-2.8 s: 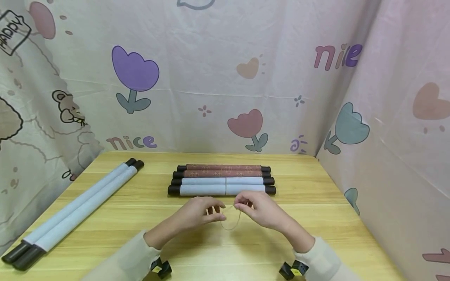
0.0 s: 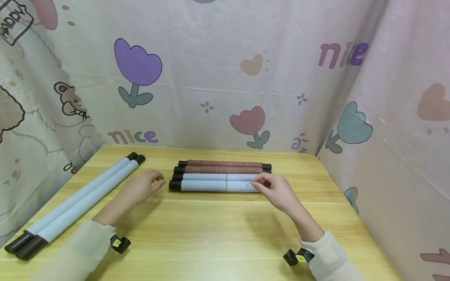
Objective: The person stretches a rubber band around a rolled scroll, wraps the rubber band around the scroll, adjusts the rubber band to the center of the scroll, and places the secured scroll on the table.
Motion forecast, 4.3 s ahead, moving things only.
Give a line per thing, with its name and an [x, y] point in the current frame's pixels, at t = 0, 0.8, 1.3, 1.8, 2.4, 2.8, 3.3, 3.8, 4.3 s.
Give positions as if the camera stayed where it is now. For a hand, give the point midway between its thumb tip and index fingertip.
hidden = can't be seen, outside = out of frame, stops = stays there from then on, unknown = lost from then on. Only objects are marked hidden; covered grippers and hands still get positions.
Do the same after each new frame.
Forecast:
thin tan rubber band: [254, 190] [252, 194] [250, 195] [251, 194] [253, 196] [253, 195] [251, 195] [249, 199] [245, 200]
light blue rolled scroll with dark ends: [87, 198] [85, 198] [86, 198] [84, 197] [92, 192] [110, 188] [136, 187] [160, 192] [180, 196]
left hand: [157, 182] [122, 165] [119, 168] [117, 169] [125, 164] [145, 164] [174, 173] [199, 179] [217, 192]
right hand: [249, 185] [247, 188] [247, 190] [247, 189] [248, 188] [248, 189] [247, 189] [245, 192] [240, 197]

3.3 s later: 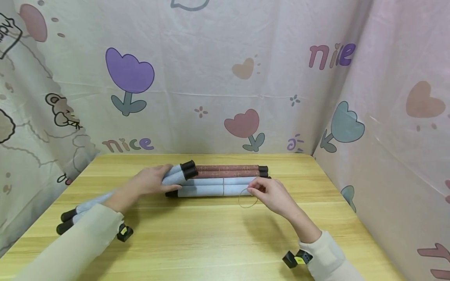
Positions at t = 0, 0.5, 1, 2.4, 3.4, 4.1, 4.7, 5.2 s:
thin tan rubber band: [247, 198] [245, 202] [241, 203] [237, 197] [249, 184] [230, 185] [228, 187] [232, 181]
light blue rolled scroll with dark ends: [131, 195] [155, 199] [175, 202] [177, 206] [173, 206] [175, 204] [177, 205] [176, 210]
left hand: [170, 179] [195, 184] [214, 196] [216, 202] [212, 199] [216, 195] [215, 194] [219, 201]
right hand: [244, 192] [241, 195] [237, 200] [237, 191] [252, 183] [233, 190] [209, 212] [228, 173]

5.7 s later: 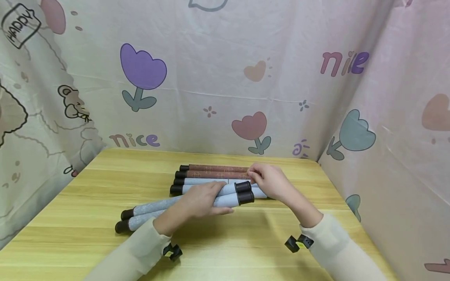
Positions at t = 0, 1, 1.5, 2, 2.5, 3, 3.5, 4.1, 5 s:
thin tan rubber band: [243, 182] [250, 179] [251, 179] [253, 180] [253, 180] [248, 178] [251, 177] [239, 187] [232, 200]
right hand: [245, 176] [247, 172] [249, 169] [250, 171] [249, 174] [248, 170] [255, 169] [243, 188] [218, 178]

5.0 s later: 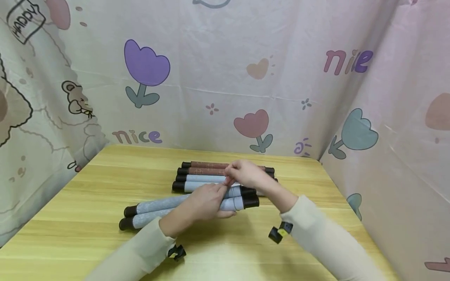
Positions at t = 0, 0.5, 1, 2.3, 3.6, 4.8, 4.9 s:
thin tan rubber band: [234, 197] [236, 200] [226, 188] [228, 193] [237, 183] [247, 204] [239, 205]
light blue rolled scroll with dark ends: [189, 208] [193, 209] [184, 200] [184, 206] [184, 202] [199, 206] [200, 206]
left hand: [229, 199] [233, 202] [223, 186] [226, 194] [224, 185] [236, 203] [236, 204]
right hand: [220, 175] [218, 177] [222, 209] [195, 230] [245, 189] [241, 190] [240, 191]

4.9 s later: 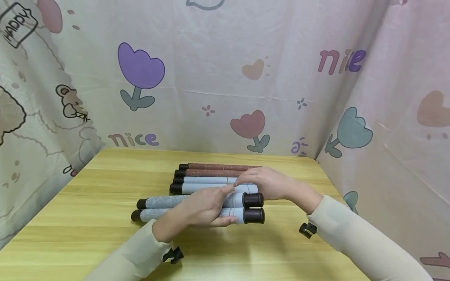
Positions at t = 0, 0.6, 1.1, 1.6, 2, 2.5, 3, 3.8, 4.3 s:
thin tan rubber band: [236, 206] [231, 205] [230, 201] [230, 200] [231, 195] [232, 197] [234, 200] [237, 202] [238, 202]
left hand: [232, 205] [233, 209] [230, 205] [230, 201] [233, 195] [233, 196] [237, 201] [236, 203] [242, 202]
right hand: [236, 192] [246, 176] [250, 183] [253, 179] [252, 179] [243, 185] [242, 188] [246, 191] [247, 190]

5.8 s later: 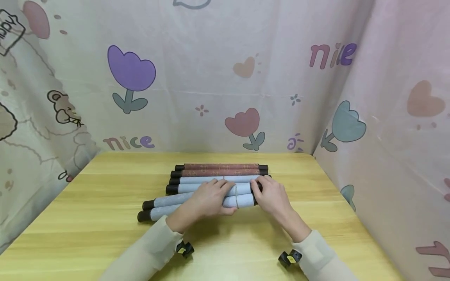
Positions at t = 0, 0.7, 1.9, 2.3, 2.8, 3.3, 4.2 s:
thin tan rubber band: [236, 197] [233, 199] [232, 196] [232, 195] [228, 197] stops

